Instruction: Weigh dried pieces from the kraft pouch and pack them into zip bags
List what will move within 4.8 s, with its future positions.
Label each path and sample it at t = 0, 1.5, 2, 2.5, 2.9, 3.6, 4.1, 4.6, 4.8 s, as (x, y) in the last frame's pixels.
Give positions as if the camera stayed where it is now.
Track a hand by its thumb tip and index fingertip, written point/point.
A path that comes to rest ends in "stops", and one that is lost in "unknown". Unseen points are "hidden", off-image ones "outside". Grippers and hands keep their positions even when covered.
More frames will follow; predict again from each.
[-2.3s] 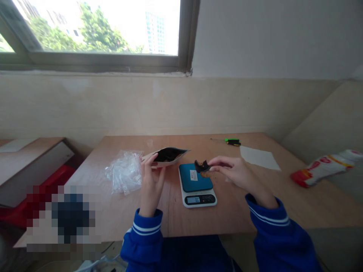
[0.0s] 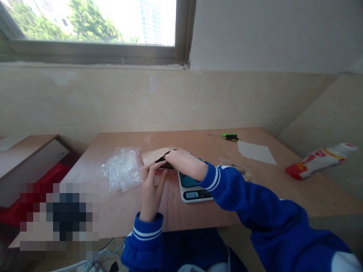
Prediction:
kraft paper pouch with red label: (158, 158) (161, 158) (160, 159) (157, 158) (157, 157) (160, 155) (166, 153) stops
long tan dried peel piece: hidden hidden hidden hidden (162, 162) (164, 158) (192, 142) (207, 174) (206, 171)
left hand: (164, 171)/(164, 162) (164, 171)/(167, 168) (164, 175)/(170, 175) (163, 174)/(162, 166) (159, 172)/(154, 158) (162, 165)/(161, 153) (161, 161)/(159, 149) (162, 162)/(163, 157) (162, 162)/(164, 158)
right hand: (166, 162)/(162, 162) (187, 153)/(177, 156) unknown

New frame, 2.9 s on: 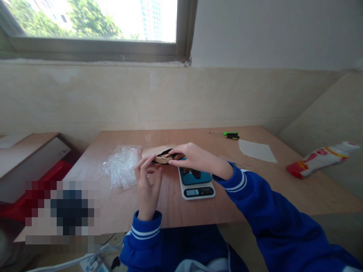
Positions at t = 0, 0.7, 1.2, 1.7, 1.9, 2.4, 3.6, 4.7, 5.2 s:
kraft paper pouch with red label: (158, 155) (161, 153) (166, 150) (165, 151) (166, 151) (166, 152) (166, 153) (166, 149) (160, 144)
long tan dried peel piece: (162, 160) (165, 155) (193, 140) (207, 172) (207, 169) (205, 172) hidden (188, 178) (189, 178)
left hand: (160, 169)/(155, 156) (163, 163)/(161, 151) (162, 158)/(160, 147) (162, 159)/(164, 155) (162, 160)/(164, 156) (163, 161)/(165, 158) (163, 161)/(165, 159) (162, 155)/(161, 152) (152, 133)/(148, 135)
right hand: (169, 163)/(165, 159) (172, 154)/(164, 146) (199, 142)/(196, 134) (210, 172)/(208, 170) stops

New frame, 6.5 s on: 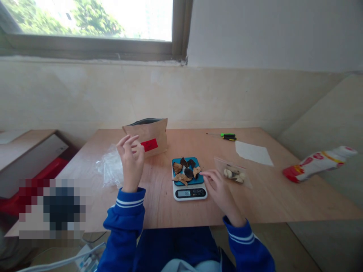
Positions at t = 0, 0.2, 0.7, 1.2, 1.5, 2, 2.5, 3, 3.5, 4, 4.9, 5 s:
dark elongated dried peel piece: (191, 163) (191, 163) (192, 161) (211, 153) (222, 180) (222, 183) (210, 180) (153, 113) hidden hidden hidden hidden
small dark brown dried peel piece: (184, 162) (184, 162) (184, 162) (184, 162) (184, 162) (184, 162) (184, 162) (184, 162) (184, 162) (186, 162) (227, 139) (225, 139)
left hand: (142, 146)/(138, 137) (140, 158)/(138, 153) (143, 169)/(146, 167) (141, 170)/(144, 168) (142, 170)/(145, 168) (142, 171)/(144, 169) (138, 172)/(141, 170) (132, 178)/(135, 175) (131, 179)/(134, 176) (132, 178)/(135, 176) (130, 178)/(133, 177) (129, 178)/(131, 177)
right hand: (205, 178)/(199, 176) (195, 166)/(191, 162) (192, 165)/(189, 160) (208, 153)/(211, 153) (220, 179)/(223, 178) (219, 183)/(221, 181) (208, 180)/(209, 176) (153, 117)/(153, 113) (176, 131)/(175, 130) (187, 161)/(187, 161) (231, 137)/(233, 138) (228, 138)/(230, 139)

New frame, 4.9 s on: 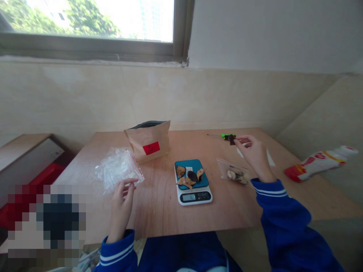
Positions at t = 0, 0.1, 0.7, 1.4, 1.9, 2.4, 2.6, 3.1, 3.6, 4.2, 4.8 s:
clear zip bag with red seal: hidden hidden hidden hidden hidden (126, 170) (127, 171) (125, 171) (127, 173) (129, 175) (158, 171)
small dark brown dried peel piece: (231, 141) (229, 141) (223, 148) (193, 165) stops
curled tan and dark dried peel piece: (200, 173) (200, 173) (200, 173) (200, 173) (200, 173) (200, 173) (200, 173) (200, 174) (202, 176) (227, 181) (185, 181)
left hand: (134, 184)/(135, 182) (132, 184)/(134, 182) (128, 185)/(130, 183) (129, 186)/(130, 184) (134, 182)/(134, 176) (140, 179)/(137, 177) (137, 179)/(137, 181) (131, 179)/(128, 181) (127, 180)/(130, 180) (125, 181)/(129, 180) (160, 180)/(160, 176)
right hand: (235, 139)/(236, 140) (233, 140)/(234, 141) (226, 145)/(226, 146) (192, 164)/(191, 162) (205, 165)/(202, 165) (215, 185)/(210, 182) (212, 184)/(207, 179) (206, 177)/(197, 171) (204, 178)/(200, 175) (223, 182)/(225, 181) (185, 184)/(185, 182)

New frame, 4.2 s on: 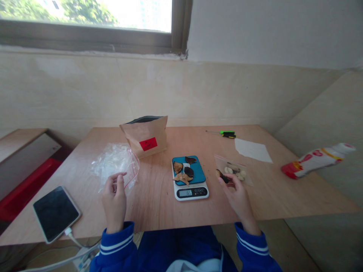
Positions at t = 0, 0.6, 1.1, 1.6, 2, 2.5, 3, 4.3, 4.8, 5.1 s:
clear zip bag with red seal: (125, 171) (155, 167) (142, 166) (140, 167) (141, 167) (141, 167) (141, 167) (178, 171) (158, 170) (159, 172)
dark oval dried peel piece: (189, 172) (189, 172) (189, 172) (190, 172) (206, 162) (269, 184) (197, 170) hidden hidden hidden
curled tan and dark dried peel piece: (223, 177) (180, 177) (198, 168) stops
left hand: (121, 177)/(126, 175) (156, 175)/(157, 172) (142, 175)/(144, 171) (139, 177)/(141, 173) (140, 177)/(142, 173) (140, 178)/(142, 173) (140, 178)/(142, 174) (163, 180)/(164, 167) (151, 172)/(150, 162) (154, 172)/(154, 163)
right hand: (219, 178)/(221, 177) (181, 180)/(181, 178) (197, 167)/(197, 166) (194, 175)/(188, 169) (213, 168)/(208, 164) (278, 189)/(278, 187) (203, 173)/(198, 169) (185, 168)/(187, 166) (180, 182)/(176, 170) (183, 180)/(178, 173)

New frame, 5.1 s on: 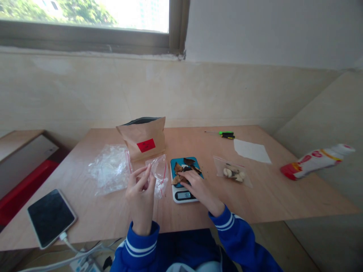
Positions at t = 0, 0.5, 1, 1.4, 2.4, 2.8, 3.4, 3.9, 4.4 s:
clear zip bag with red seal: (157, 175) (160, 174) (165, 173) (155, 178) (159, 181) (162, 182) (164, 188) (170, 191) (185, 174)
orange-brown dried peel piece: (178, 168) (177, 168) (177, 168) (177, 168) (160, 184) (163, 184) hidden hidden hidden
dark oval dried peel piece: hidden hidden (166, 171) (153, 176) (160, 176) (163, 176) hidden hidden hidden
long tan dried peel piece: (179, 180) (177, 169) (164, 178) (153, 185) (157, 189) (160, 189) (164, 193) (167, 197) (184, 178)
small dark brown dried peel piece: (189, 162) (189, 162) (189, 162) (189, 162) (188, 162) (188, 167) (165, 187) (173, 188) (185, 172)
left hand: (151, 174)/(152, 165) (157, 173)/(157, 164) (155, 172)/(156, 166) (144, 172)/(145, 167) (150, 173)/(151, 168) (153, 173)/(155, 169) (159, 174)/(161, 170) (163, 174)/(170, 172) (167, 182)/(173, 169)
right hand: (181, 182)/(177, 175) (183, 172)/(178, 162) (163, 190)/(152, 186) (179, 170)/(175, 163) (188, 164)/(187, 156) (191, 162)/(187, 164) (163, 181)/(154, 169) (184, 180)/(179, 161) (204, 166)/(203, 164)

